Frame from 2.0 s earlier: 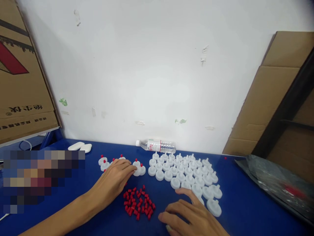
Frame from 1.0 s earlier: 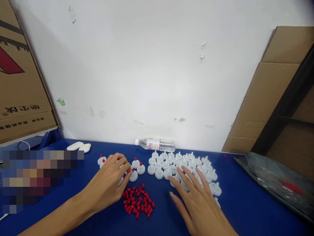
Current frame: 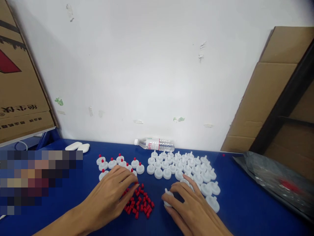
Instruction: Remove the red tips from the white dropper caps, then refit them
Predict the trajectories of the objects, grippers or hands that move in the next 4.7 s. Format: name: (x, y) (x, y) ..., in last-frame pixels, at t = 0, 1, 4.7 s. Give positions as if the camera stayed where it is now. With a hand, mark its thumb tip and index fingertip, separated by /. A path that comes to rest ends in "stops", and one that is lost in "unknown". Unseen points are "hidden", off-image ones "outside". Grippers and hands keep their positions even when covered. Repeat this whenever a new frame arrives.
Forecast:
white dropper cap: (168, 198) (163, 211) (150, 205)
left hand: (136, 183)/(140, 184) (141, 213)/(157, 209) (138, 203)/(149, 200)
right hand: (171, 202)/(165, 201) (168, 214)/(162, 210) (168, 228)/(150, 228)

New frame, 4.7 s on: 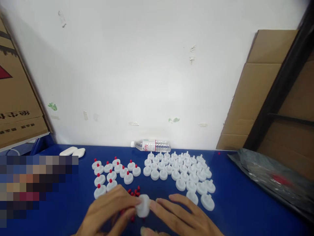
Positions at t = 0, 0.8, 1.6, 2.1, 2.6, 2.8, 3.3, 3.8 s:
white dropper cap: (143, 206) (124, 179) (119, 182) hidden hidden hidden hidden hidden
white dropper cap: (181, 185) (180, 183) (172, 189) (164, 193) (165, 194) stops
left hand: (132, 205)/(142, 201) (125, 173)/(125, 178) (126, 175)/(128, 180) (119, 187)/(143, 187) (124, 182)/(135, 184) (124, 181)/(133, 185) (125, 180)/(134, 183) (131, 187)/(138, 186)
right hand: (162, 229)/(143, 230) (182, 180)/(177, 177) (176, 190)/(171, 193) (172, 204)/(158, 193) (173, 202)/(160, 195) (171, 201)/(165, 204) (174, 203)/(162, 200) (168, 204)/(161, 201)

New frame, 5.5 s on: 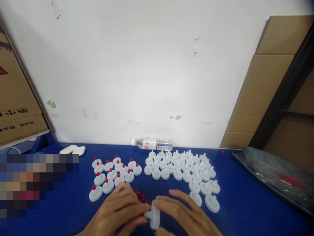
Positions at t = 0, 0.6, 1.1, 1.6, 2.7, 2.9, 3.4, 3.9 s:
white dropper cap: hidden (136, 176) (132, 173) (131, 173) (129, 180) stops
white dropper cap: (178, 174) (178, 174) (177, 174) (171, 182) (170, 184) (170, 184) (169, 184) (166, 191)
small red tip: (145, 214) hidden hidden (129, 172) hidden hidden hidden hidden
left hand: (141, 214)/(152, 210) (127, 177)/(139, 177) (121, 173)/(134, 172) (123, 176)/(137, 176) (132, 188)/(139, 190) (132, 189)/(139, 192) (132, 190)/(141, 191) (133, 188)/(143, 188)

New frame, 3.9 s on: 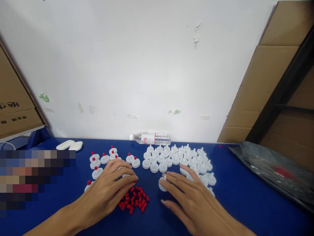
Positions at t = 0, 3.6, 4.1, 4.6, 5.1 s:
white dropper cap: (163, 184) (154, 224) (135, 170) (134, 172) (137, 171)
small red tip: hidden (145, 221) (130, 170) (130, 170) (137, 166)
left hand: (130, 182)/(140, 181) (142, 216)/(147, 222) (129, 171)/(137, 168) (129, 172)/(138, 167) (131, 175)/(134, 180)
right hand: (166, 200)/(159, 186) (155, 227)/(143, 222) (171, 190)/(164, 182) (180, 177)/(181, 176) (179, 183)/(179, 185)

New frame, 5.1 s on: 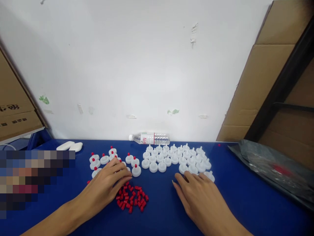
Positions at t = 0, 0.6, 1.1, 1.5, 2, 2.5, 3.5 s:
white dropper cap: hidden hidden hidden (171, 195) (169, 191) (170, 188) (168, 188)
left hand: (129, 175)/(133, 179) (131, 180)/(128, 186) (131, 180)/(129, 186) (131, 179)/(129, 184) (129, 181)/(128, 188) (128, 179)/(130, 186) (128, 181)/(131, 186)
right hand: (178, 182)/(178, 184) (172, 190)/(174, 189) (167, 193)/(170, 196) (164, 196)/(163, 188) (170, 197)/(165, 185) (171, 194)/(168, 179) (171, 193)/(165, 185)

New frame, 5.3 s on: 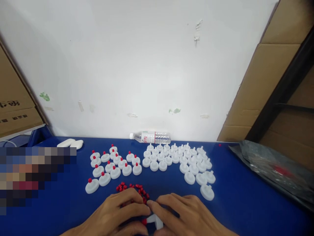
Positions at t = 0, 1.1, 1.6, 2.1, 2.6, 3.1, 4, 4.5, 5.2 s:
white dropper cap: (157, 220) hidden hidden (152, 216) (123, 149) (124, 154) stops
small red tip: (144, 222) hidden (145, 235) (140, 214) hidden hidden hidden (123, 147) (124, 148)

